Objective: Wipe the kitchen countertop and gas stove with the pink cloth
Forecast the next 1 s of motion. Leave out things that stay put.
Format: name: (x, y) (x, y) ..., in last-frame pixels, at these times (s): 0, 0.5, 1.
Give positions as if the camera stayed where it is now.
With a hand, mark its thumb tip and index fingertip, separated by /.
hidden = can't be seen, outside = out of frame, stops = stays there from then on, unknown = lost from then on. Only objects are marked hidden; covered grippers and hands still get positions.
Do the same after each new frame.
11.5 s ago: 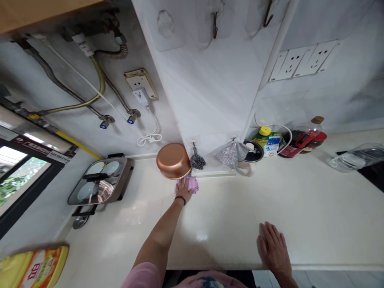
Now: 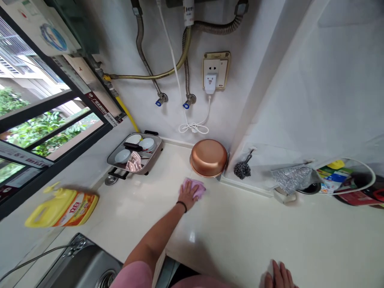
pink cloth: (193, 190) (181, 164) (166, 170)
left hand: (198, 197)/(197, 186) (188, 169)/(184, 161) (173, 174)/(167, 167)

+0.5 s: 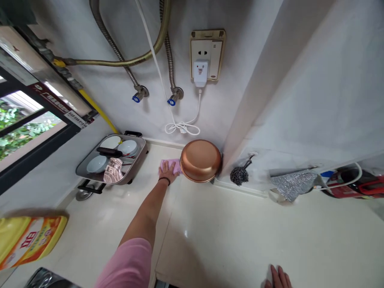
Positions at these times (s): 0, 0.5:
pink cloth: (170, 167) (154, 175)
left hand: (179, 172)/(173, 163) (162, 179)/(155, 172)

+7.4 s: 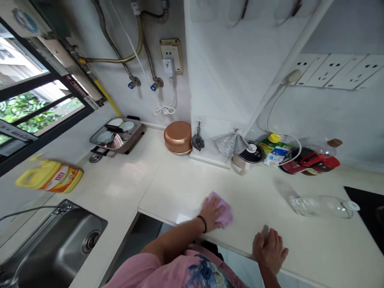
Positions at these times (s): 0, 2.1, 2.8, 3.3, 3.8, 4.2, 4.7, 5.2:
pink cloth: (220, 210) hidden (253, 213) (254, 184) (256, 204) (219, 220) (180, 176) (232, 198)

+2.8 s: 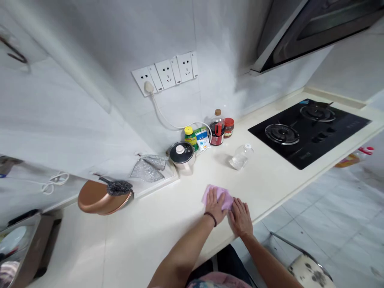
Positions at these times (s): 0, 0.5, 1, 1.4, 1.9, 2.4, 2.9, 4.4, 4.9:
pink cloth: (217, 198) (205, 172) (215, 188) (198, 231) (138, 228) (197, 200) (185, 214) (145, 242) (141, 206)
left hand: (227, 211)/(222, 193) (213, 180)/(208, 168) (224, 200)/(220, 185) (208, 251)/(204, 228) (149, 225)/(140, 220) (208, 209)/(200, 195) (195, 224)/(188, 208) (156, 243)/(146, 233) (152, 208)/(142, 202)

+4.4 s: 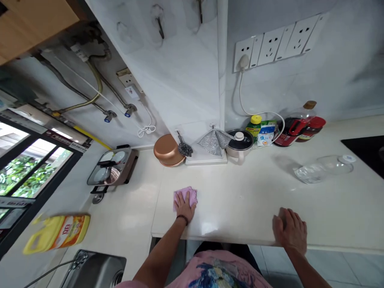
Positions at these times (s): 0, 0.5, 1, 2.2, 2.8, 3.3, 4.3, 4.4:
pink cloth: (185, 198) (188, 172) (197, 215) (213, 211) (217, 183) (229, 202) (234, 175) (239, 186)
left hand: (193, 204)/(187, 193) (195, 177)/(188, 169) (207, 225)/(200, 209) (222, 222)/(216, 205) (227, 190)/(219, 179) (239, 214)/(231, 197) (244, 185)/(238, 173) (249, 198)/(243, 184)

